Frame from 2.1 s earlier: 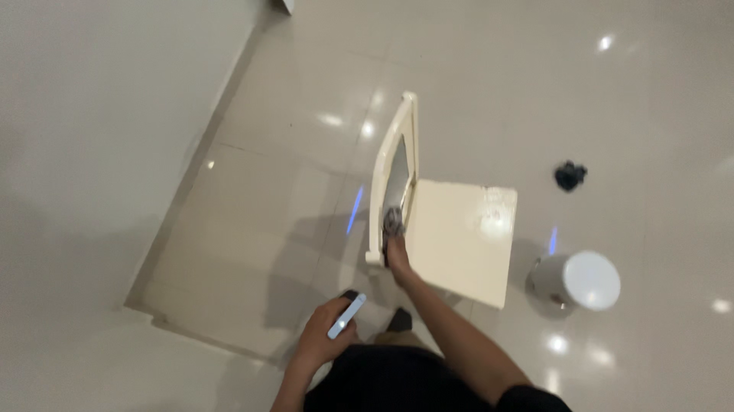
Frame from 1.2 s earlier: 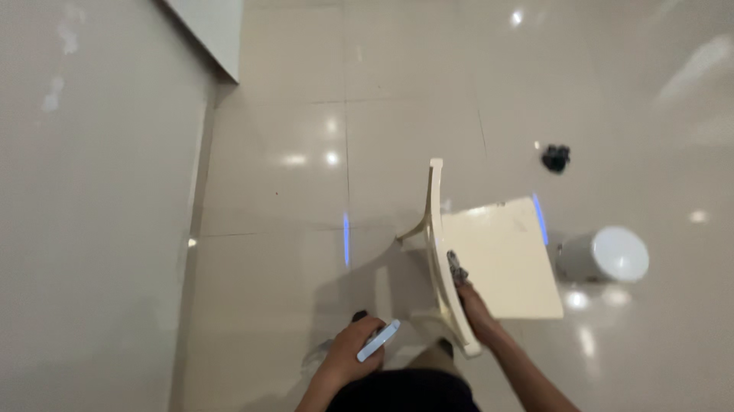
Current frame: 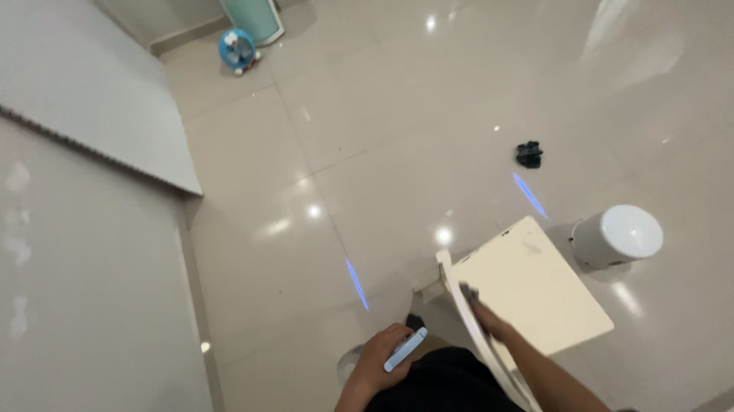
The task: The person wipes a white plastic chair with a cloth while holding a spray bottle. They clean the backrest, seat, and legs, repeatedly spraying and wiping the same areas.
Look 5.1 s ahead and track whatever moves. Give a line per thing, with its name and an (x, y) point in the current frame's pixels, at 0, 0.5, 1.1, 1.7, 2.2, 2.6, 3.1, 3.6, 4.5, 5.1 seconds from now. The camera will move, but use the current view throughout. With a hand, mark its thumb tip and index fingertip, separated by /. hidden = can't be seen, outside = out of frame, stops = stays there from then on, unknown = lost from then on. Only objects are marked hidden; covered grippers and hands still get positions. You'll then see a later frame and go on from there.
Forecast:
grey checkered cloth: (468, 293) (450, 279) (464, 348) (426, 268) (448, 323) (437, 307) (515, 399) (444, 327) (468, 398) (468, 374)
clear spray bottle with light blue head: (396, 353) (407, 293) (395, 271) (362, 257) (357, 245) (360, 235) (374, 232) (382, 235) (390, 309) (393, 338)
left hand: (407, 352)/(413, 336) (423, 299)/(429, 290) (409, 293)/(411, 287) (370, 273)/(382, 271) (369, 264)/(379, 262) (365, 252)/(383, 251) (378, 244)/(392, 244) (386, 247)/(399, 252) (396, 323)/(407, 321) (404, 351)/(414, 344)
right hand: (465, 287)/(463, 295) (456, 291)/(450, 294) (473, 361)/(480, 345) (419, 283)/(443, 261) (438, 332)/(457, 331) (419, 307)/(436, 302) (502, 394)/outside (464, 336)/(465, 323) (487, 411)/(481, 379) (498, 379)/(477, 351)

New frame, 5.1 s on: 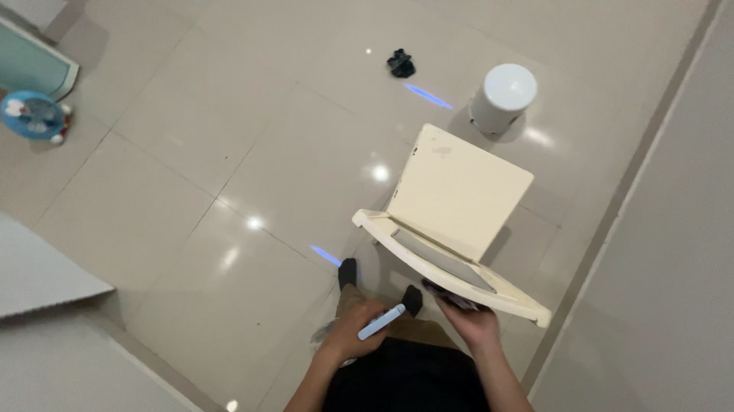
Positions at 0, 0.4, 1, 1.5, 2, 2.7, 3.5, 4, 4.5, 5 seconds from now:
grey checkered cloth: (454, 299) (439, 298) (417, 298) (396, 273) (396, 290) (377, 229) (362, 233) (354, 228) (412, 244) (401, 250)
clear spray bottle with light blue head: (370, 324) (365, 318) (300, 289) (247, 254) (305, 246) (291, 258) (310, 294) (331, 302) (357, 364) (373, 385)
left hand: (386, 328)/(391, 315) (383, 321)/(388, 305) (317, 292)/(327, 284) (257, 260)/(270, 256) (320, 257)/(337, 247) (312, 255)/(318, 244) (323, 285)/(324, 274) (348, 297)/(350, 281) (369, 359)/(370, 339) (386, 382)/(386, 367)
right hand: (479, 286)/(450, 274) (471, 259)/(450, 245) (446, 281)/(428, 259) (410, 264)/(404, 251) (413, 297)/(406, 279) (378, 242)/(381, 219) (357, 240)/(369, 232) (355, 232)/(359, 224) (418, 257)/(411, 221) (409, 264)/(408, 233)

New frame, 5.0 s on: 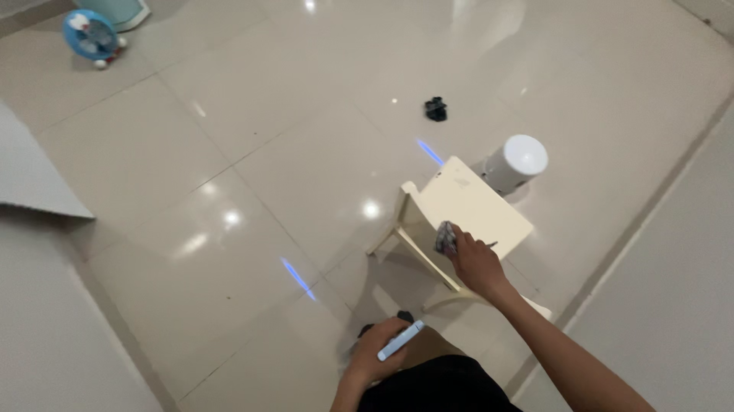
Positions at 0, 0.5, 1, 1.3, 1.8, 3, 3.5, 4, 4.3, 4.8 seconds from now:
grey checkered cloth: (446, 238) (523, 296) (571, 268) (572, 257) (508, 282) (462, 255) (434, 217) (499, 290) (428, 219) (468, 263)
clear spray bottle with light blue head: (392, 342) (453, 332) (563, 327) (575, 326) (555, 352) (493, 319) (440, 279) (437, 273) (432, 278) (448, 293)
left hand: (407, 344)/(410, 330) (469, 336)/(474, 317) (585, 321)/(580, 302) (593, 316)/(582, 299) (561, 340)/(549, 320) (504, 313)/(495, 294) (455, 275)/(453, 257) (456, 273)/(460, 260) (444, 280)/(447, 264) (459, 289)/(460, 275)
right hand: (450, 253)/(457, 226) (526, 297)/(518, 289) (589, 252)/(562, 256) (586, 240)/(561, 246) (522, 289)/(501, 266) (477, 262)/(460, 252) (446, 224)/(438, 229) (493, 284)/(502, 296) (435, 226)/(427, 211) (476, 254)/(458, 259)

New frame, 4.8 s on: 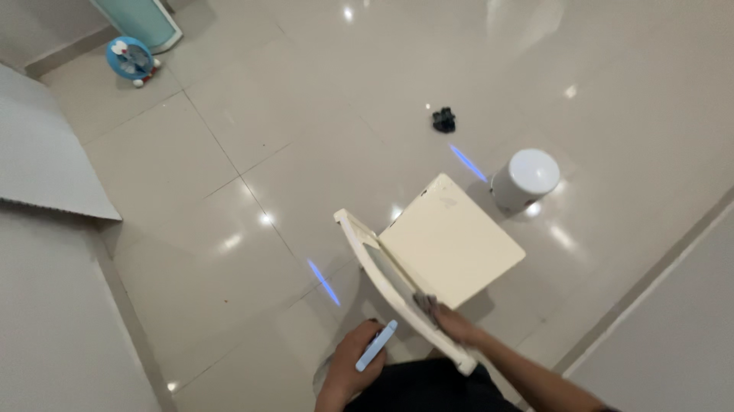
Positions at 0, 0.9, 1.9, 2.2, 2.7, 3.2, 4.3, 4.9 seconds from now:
grey checkered cloth: (425, 304) (433, 307) (354, 205) (365, 232) (457, 339) (415, 300) (481, 326) (512, 276)
clear spray bottle with light blue head: (367, 350) (439, 400) (414, 382) (400, 393) (402, 384) (403, 403) outside (506, 382)
left hand: (380, 346)/(383, 331) (451, 394)/(436, 376) (424, 378)/(415, 357) (415, 388)/(408, 365) (417, 384)/(418, 362) (418, 403)/(413, 377) (477, 401)/(476, 381) (527, 384)/(521, 353)
right hand: (430, 298)/(420, 298) (442, 318)/(438, 327) (351, 209)/(352, 196) (366, 240)/(365, 229) (465, 345)/(459, 349) (422, 305)/(417, 311) (504, 314)/(475, 317) (518, 271)/(504, 277)

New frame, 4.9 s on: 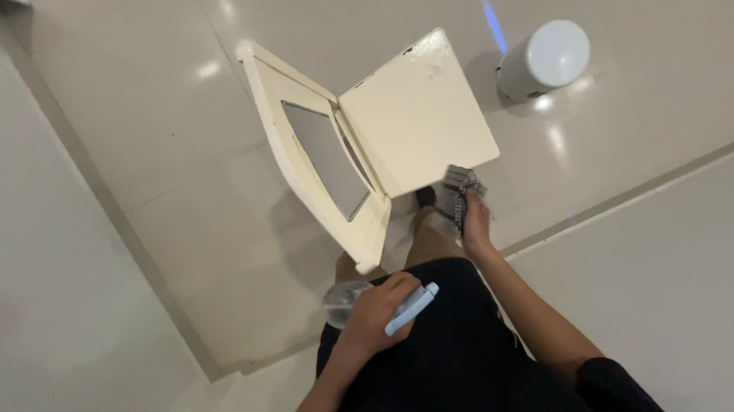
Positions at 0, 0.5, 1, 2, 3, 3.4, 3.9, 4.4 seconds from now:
grey checkered cloth: (461, 192) (457, 157) (448, 65) (389, 93) (450, 128) (416, 116) (459, 149) (446, 215)
clear spray bottle with light blue head: (388, 308) (446, 247) (441, 262) (438, 251) (440, 243) (443, 251) (443, 252) (448, 267)
left hand: (408, 316)/(417, 285) (460, 250)/(461, 233) (444, 257)/(447, 248) (445, 250)/(443, 238) (450, 247)/(448, 230) (452, 251)/(449, 235) (450, 252)/(449, 236) (459, 266)/(452, 246)
right hand: (470, 188)/(452, 190) (458, 176)/(451, 154) (443, 86)/(439, 63) (383, 114)/(375, 97) (441, 146)/(438, 129) (406, 137)/(401, 117) (467, 156)/(447, 154) (447, 208)/(443, 208)

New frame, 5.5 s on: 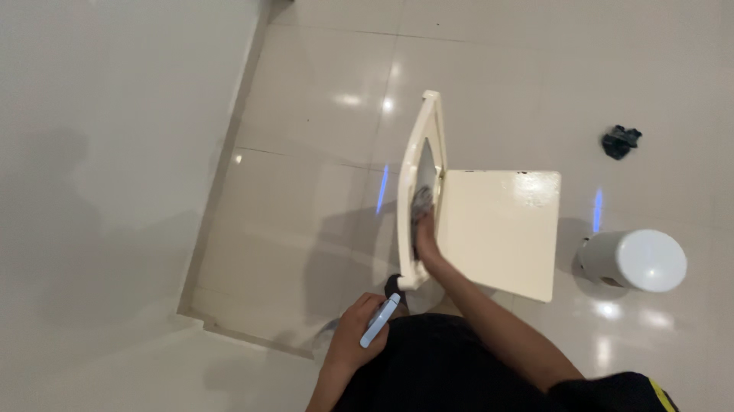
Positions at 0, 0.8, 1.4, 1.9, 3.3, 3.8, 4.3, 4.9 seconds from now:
grey checkered cloth: (422, 204) (439, 156) (440, 175) (432, 248) (415, 173) (432, 104) (434, 190) (429, 275)
clear spray bottle with light blue head: (369, 324) (389, 298) (393, 323) (392, 318) (379, 345) (395, 336) (419, 335) (451, 339)
left hand: (383, 323)/(388, 301) (403, 297)/(411, 279) (398, 316)/(399, 293) (398, 313)/(401, 284) (391, 343)/(395, 318) (404, 334)/(404, 310) (428, 327)/(423, 304) (465, 338)/(460, 317)
right hand: (426, 211)/(418, 214) (437, 161)/(451, 152) (444, 163)/(424, 174) (434, 224)/(418, 249) (407, 197)/(413, 165) (420, 119)/(439, 91) (433, 199)/(439, 187) (435, 263)/(423, 266)

